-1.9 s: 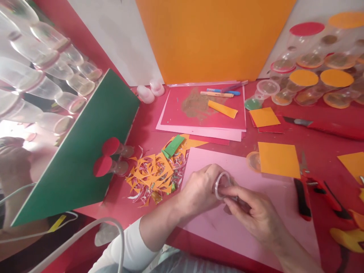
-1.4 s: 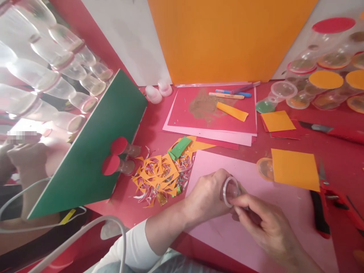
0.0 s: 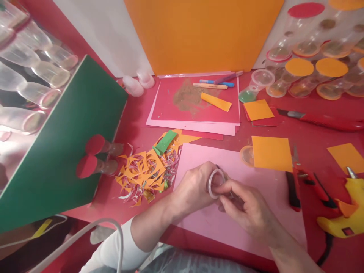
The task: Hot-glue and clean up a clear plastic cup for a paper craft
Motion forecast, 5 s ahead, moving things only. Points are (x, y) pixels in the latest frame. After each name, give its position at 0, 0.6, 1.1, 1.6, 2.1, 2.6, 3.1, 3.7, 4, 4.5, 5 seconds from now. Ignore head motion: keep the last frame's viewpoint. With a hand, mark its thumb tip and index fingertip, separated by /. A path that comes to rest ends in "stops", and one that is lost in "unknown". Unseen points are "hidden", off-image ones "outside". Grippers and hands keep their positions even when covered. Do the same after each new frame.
clear plastic cup hourglass: (217, 184) (215, 181) (216, 183) (216, 182) (216, 183) (216, 180) (212, 177) (214, 187) stops
small thin metal tool: (231, 196) (228, 194) (229, 197) (230, 197) (230, 196) (228, 192) (223, 190) hidden hidden hidden (225, 197)
left hand: (221, 190)/(217, 179) (223, 190)/(220, 182) (222, 193)/(217, 182) (222, 193)/(221, 188) (222, 192)/(221, 190) (218, 184)/(216, 175) (211, 172)/(214, 169) (211, 180)/(213, 182) (213, 183)/(213, 185) (218, 191)/(216, 184) (219, 195)/(216, 185)
right hand: (221, 196)/(218, 199) (220, 194)/(212, 194) (220, 194)/(213, 196) (220, 195)/(214, 196) (221, 195)/(215, 197) (218, 191)/(211, 187) (217, 195)/(209, 176) (215, 197)/(206, 187) (217, 197)/(207, 191) (220, 194)/(210, 195) (220, 196)/(211, 195)

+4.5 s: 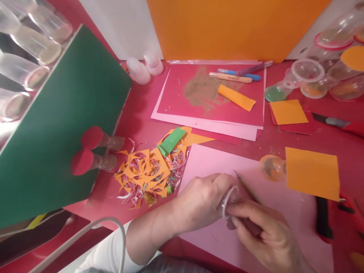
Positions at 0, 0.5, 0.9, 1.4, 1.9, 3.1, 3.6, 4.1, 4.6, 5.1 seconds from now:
clear plastic cup hourglass: (230, 202) (228, 200) (229, 200) (228, 200) (228, 201) (230, 200) (226, 196) (223, 198) (222, 197) (223, 194)
left hand: (231, 205)/(229, 197) (232, 210)/(230, 197) (231, 209)/(228, 195) (232, 210)/(229, 194) (232, 209)/(232, 195) (235, 214)/(234, 204) (232, 209)/(231, 194) (222, 197)/(226, 192) (220, 198)/(225, 192) (225, 203)/(225, 192)

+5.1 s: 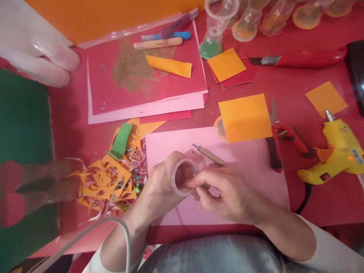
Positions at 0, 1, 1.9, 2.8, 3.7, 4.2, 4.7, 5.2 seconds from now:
clear plastic cup hourglass: (185, 176) (186, 174) (187, 175) (185, 169) (186, 161) (185, 166) (187, 177) (188, 184)
small thin metal tool: (205, 186) (205, 184) (206, 190) hidden (206, 172) (200, 182) hidden hidden
left hand: (190, 183)/(186, 173) (190, 181)/(187, 171) (188, 181)/(185, 173) (183, 172)/(179, 169) (183, 162)/(180, 156) (182, 167)/(177, 165) (187, 180)/(185, 174) (187, 185)/(186, 177)
right hand: (198, 183)/(188, 190) (198, 183)/(187, 188) (200, 181)/(192, 189) (196, 181)/(191, 189) (200, 173)/(198, 178) (196, 179)/(187, 183) (202, 189)/(187, 199) (201, 189)/(191, 200)

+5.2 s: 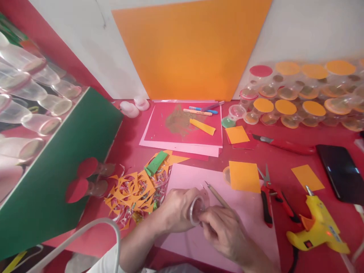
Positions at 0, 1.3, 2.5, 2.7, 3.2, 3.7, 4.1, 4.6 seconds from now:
clear plastic cup hourglass: (198, 210) (201, 199) (198, 199) (199, 198) (202, 202) stops
left hand: (197, 211)/(198, 204) (203, 207)/(199, 199) (200, 205)/(197, 197) (199, 203)/(197, 197) (202, 207)/(198, 201) (206, 212)/(197, 199) (203, 209)/(197, 199) (202, 207)/(199, 199)
right hand: (209, 216)/(200, 222) (209, 214)/(203, 217) (206, 210)/(202, 211) (208, 209)/(204, 212) (212, 209)/(210, 215) (209, 211)/(207, 211) (208, 209)/(204, 213) (212, 207)/(204, 211)

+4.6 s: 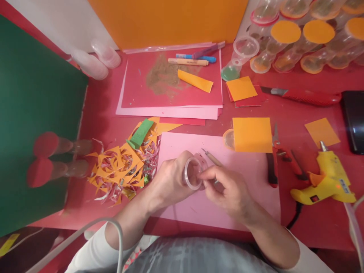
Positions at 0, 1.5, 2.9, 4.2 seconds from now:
small thin metal tool: (214, 182) (205, 174) (209, 182) (204, 187)
left hand: (197, 179)/(193, 171) (192, 171)/(190, 168) (194, 180)/(186, 166) (192, 174)/(194, 172)
right hand: (208, 177)/(200, 183) (203, 177)/(206, 186) (204, 184)/(203, 182) (202, 183)/(201, 192)

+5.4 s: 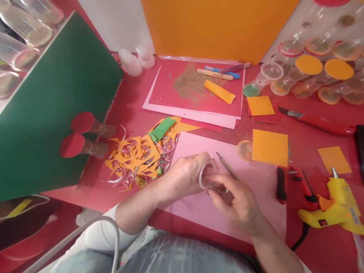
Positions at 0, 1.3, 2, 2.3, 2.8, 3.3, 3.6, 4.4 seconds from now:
small thin metal tool: (217, 189) (221, 189) (223, 194) (225, 189) (225, 188) (226, 188) (228, 183) (223, 180)
left hand: (209, 179)/(208, 172) (211, 186)/(211, 175) (209, 185)/(210, 174) (210, 185)/(209, 173) (205, 165)/(205, 169) (209, 172)/(208, 170) (212, 179)/(208, 169) (205, 171)/(209, 172)
right hand: (212, 188)/(206, 183) (217, 188)/(209, 189) (220, 185)/(209, 189) (217, 185)/(209, 184) (216, 177)/(210, 182) (220, 182)/(218, 193) (219, 182)/(222, 193) (215, 176)/(218, 195)

